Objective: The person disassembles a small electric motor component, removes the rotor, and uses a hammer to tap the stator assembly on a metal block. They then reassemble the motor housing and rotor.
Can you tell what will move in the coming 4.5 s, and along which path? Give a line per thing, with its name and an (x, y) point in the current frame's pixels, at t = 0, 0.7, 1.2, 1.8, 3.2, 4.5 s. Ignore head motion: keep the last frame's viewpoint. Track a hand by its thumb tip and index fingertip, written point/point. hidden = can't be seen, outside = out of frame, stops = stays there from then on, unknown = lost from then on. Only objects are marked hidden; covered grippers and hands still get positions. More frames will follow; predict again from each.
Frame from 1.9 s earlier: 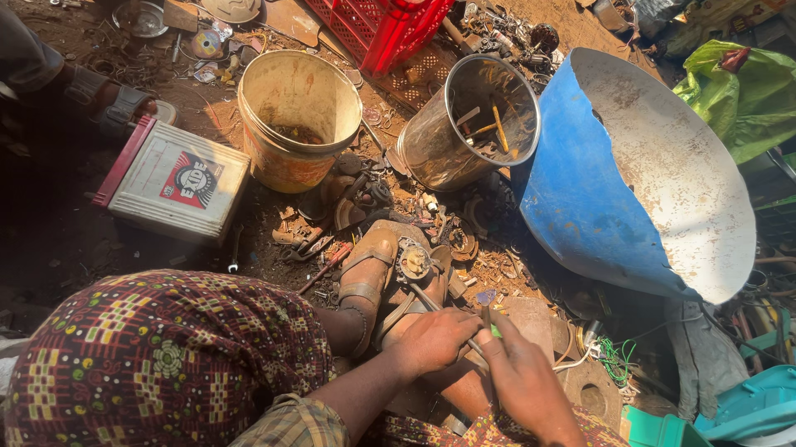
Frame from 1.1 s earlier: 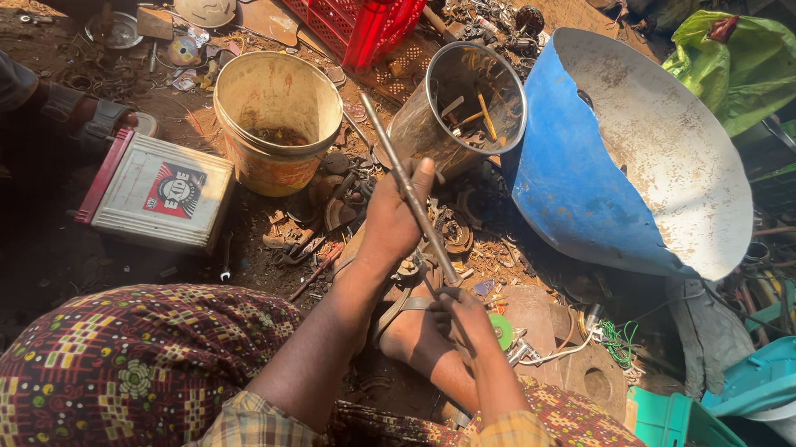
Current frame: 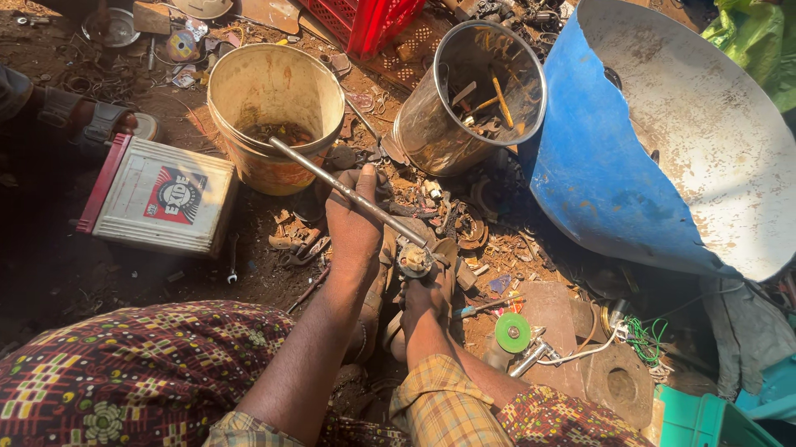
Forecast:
metal T-handle socket wrench: (352, 195) (349, 196) (347, 192) (351, 191) (339, 202) (490, 304)
motor rotor with end bracket and round coupler: (415, 261) (415, 259) (421, 249) (423, 244) (430, 240) (409, 246)
left hand: (366, 169)/(381, 186) (365, 170)/(378, 186) (365, 169)/(377, 186) (368, 171)/(373, 188) (357, 167)/(363, 184) (493, 305)/(496, 281)
right hand: (403, 274)/(401, 277) (412, 278)/(409, 285) (417, 286)/(415, 296) (418, 262)/(433, 265) (439, 240)/(445, 243) (502, 295)/(512, 283)

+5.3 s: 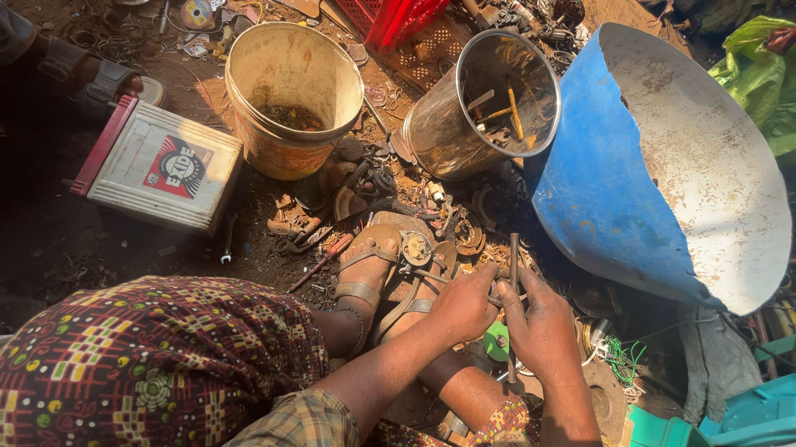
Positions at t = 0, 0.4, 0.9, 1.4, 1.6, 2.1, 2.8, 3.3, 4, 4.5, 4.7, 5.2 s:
metal T-handle socket wrench: (493, 299) (491, 293) (493, 292) (478, 264) (478, 276) (494, 280) (488, 293) (474, 323) (475, 316) (470, 297) (467, 306) (559, 334)
left hand: (485, 302)/(490, 276) (484, 296)/(493, 269) (485, 295)/(490, 264) (484, 275)/(486, 264) (471, 278)/(474, 265) (464, 297)/(470, 269) (460, 297)/(472, 280) (466, 309)/(479, 290) (487, 303)/(475, 297) (479, 320)/(471, 295) (404, 287)/(420, 237) (403, 270)/(406, 228)
right hand: (501, 284)/(509, 270) (498, 277)/(504, 264) (499, 275)/(507, 264) (484, 271)/(481, 252) (480, 286)/(467, 263) (497, 252)/(490, 245) (496, 291)/(505, 266) (499, 285)/(496, 271) (457, 355)/(460, 347) (485, 306)/(488, 284) (489, 301)/(489, 290) (622, 345)/(615, 337)

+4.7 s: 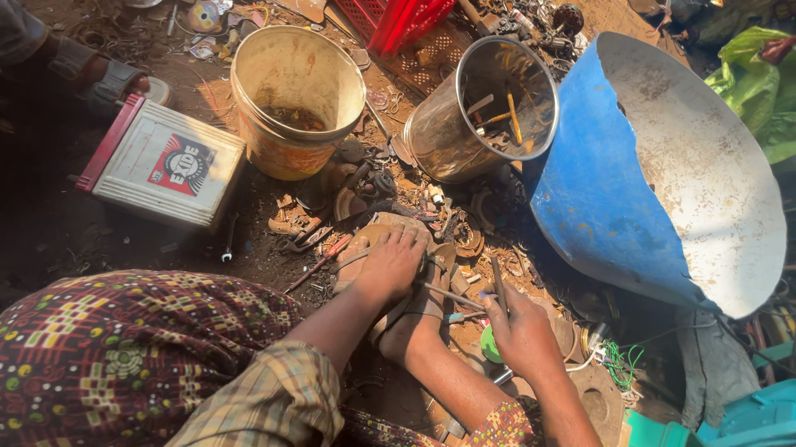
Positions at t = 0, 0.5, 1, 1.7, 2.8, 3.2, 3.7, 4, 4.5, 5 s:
metal T-handle socket wrench: (466, 302) (575, 334) (609, 382) (521, 311) hidden hidden hidden hidden hidden hidden
motor rotor with end bracket and round coupler: (423, 258) (415, 251) (420, 234) (424, 302) (465, 319) (491, 331) (506, 363) (507, 363) (492, 374) (505, 380)
left hand: (405, 285)/(421, 236) (404, 268)/(408, 227) (389, 201)/(399, 212) (398, 261)/(414, 272) (444, 275)/(428, 300) (483, 373)/(468, 287) (497, 407)/(494, 299) (487, 388)/(493, 303) (487, 413)/(482, 293) (463, 416)/(493, 306)
right hand: (488, 297)/(488, 287) (616, 340)/(610, 333) (610, 342)/(600, 332) (498, 300)/(497, 299) (470, 366)/(471, 317) (504, 367)/(475, 331) (475, 390)/(496, 330) (477, 390)/(508, 330) (470, 400)/(506, 339) (483, 413)/(528, 350)

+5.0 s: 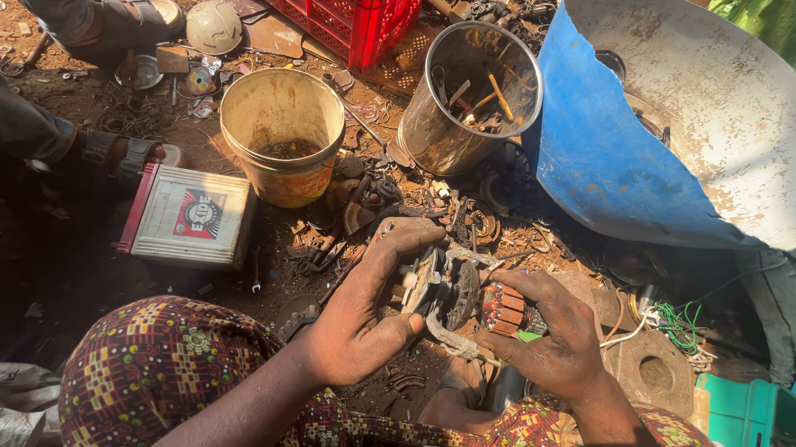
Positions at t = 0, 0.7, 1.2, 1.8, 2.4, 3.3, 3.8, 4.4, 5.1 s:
motor rotor with end bracket and round coupler: (460, 296) (457, 294) (472, 303) (494, 331) (484, 314) (473, 260) (473, 255) (469, 253) (480, 246)
left hand: (418, 326)/(434, 234) (432, 345)/(424, 229) (441, 345)/(428, 270) (461, 388)/(444, 327) (451, 363)/(427, 307) (437, 287)/(421, 235) (457, 316)/(433, 267) (459, 323)/(437, 258) (458, 317)/(431, 268)
right hand: (477, 345)/(502, 277) (511, 319)/(492, 277) (521, 322)/(488, 284) (523, 351)/(496, 283) (496, 327)/(487, 287) (488, 284)/(455, 271) (486, 282)/(451, 272) (478, 288)/(458, 264) (478, 273)/(466, 253)

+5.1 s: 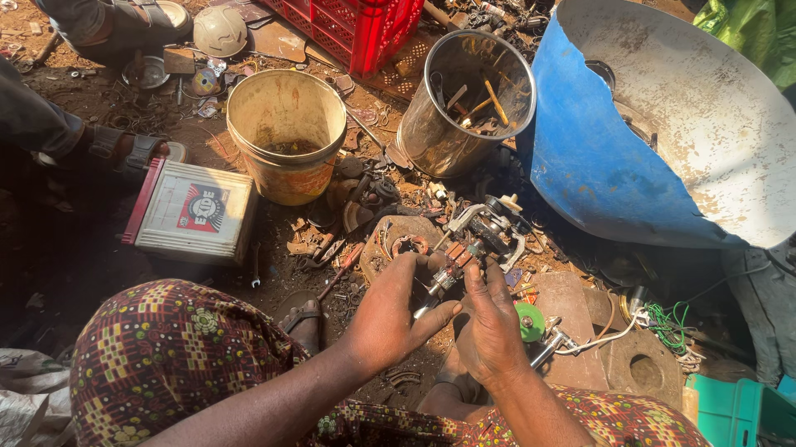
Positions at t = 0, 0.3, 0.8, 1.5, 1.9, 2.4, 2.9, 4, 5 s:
motor rotor with end bracket and round coupler: (476, 241) (446, 211) (344, 178) (314, 129) (315, 128) (312, 138) (313, 139) (361, 139) (369, 151)
copper-wound motor stator with lead wires: (412, 247) (412, 247) (412, 247) (409, 251) (442, 264) (437, 269) (452, 285) (457, 256) (415, 263)
left hand: (455, 307)/(429, 261) (445, 270)/(419, 237) (368, 213)/(385, 233) (344, 194)/(358, 214) (354, 191)/(369, 214) (355, 195)/(366, 217) (357, 192)/(367, 207) (369, 193)/(372, 205) (371, 204)/(374, 212)
right hand: (474, 267)/(463, 249) (455, 249)/(443, 234) (427, 236)/(428, 221) (414, 266)/(413, 257) (468, 258)/(458, 260) (450, 270)/(443, 266) (477, 274)/(467, 278) (473, 259)/(470, 253) (416, 293)/(446, 266)

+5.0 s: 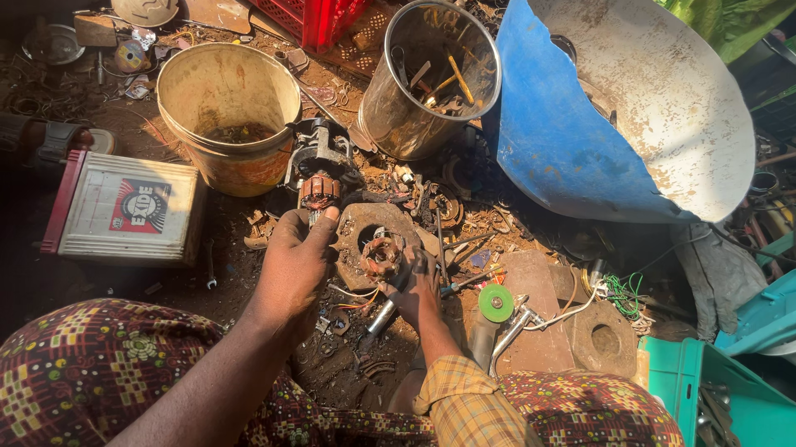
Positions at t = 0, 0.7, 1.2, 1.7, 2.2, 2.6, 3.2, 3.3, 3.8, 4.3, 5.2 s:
motor rotor with end bracket and round coupler: (320, 165) (309, 161) (329, 199) (346, 242) (346, 242) (346, 242) hidden hidden hidden hidden (362, 252)
copper-wound motor stator with lead wires: (382, 258) (380, 249) (388, 252) (420, 225) (420, 250) (416, 254) (391, 276) (391, 279) (424, 252) (402, 237) (303, 222)
left hand: (329, 211)/(334, 218) (332, 212)/(334, 222) (340, 229)/(337, 247) (419, 233)/(385, 207) (424, 260)/(402, 219) (411, 258)/(404, 223) (346, 222)/(403, 229) (350, 217)/(405, 225) (375, 228)/(394, 201) (409, 269)/(389, 217) (331, 229)/(281, 213)
right hand: (385, 288)/(415, 257) (386, 265)/(390, 235) (392, 259)/(401, 256) (440, 234)/(437, 233) (470, 261)/(426, 225) (472, 266)/(431, 224) (432, 335)/(424, 233) (416, 347)/(417, 234) (454, 296)/(443, 223) (445, 253)/(408, 231) (364, 291)/(367, 258)

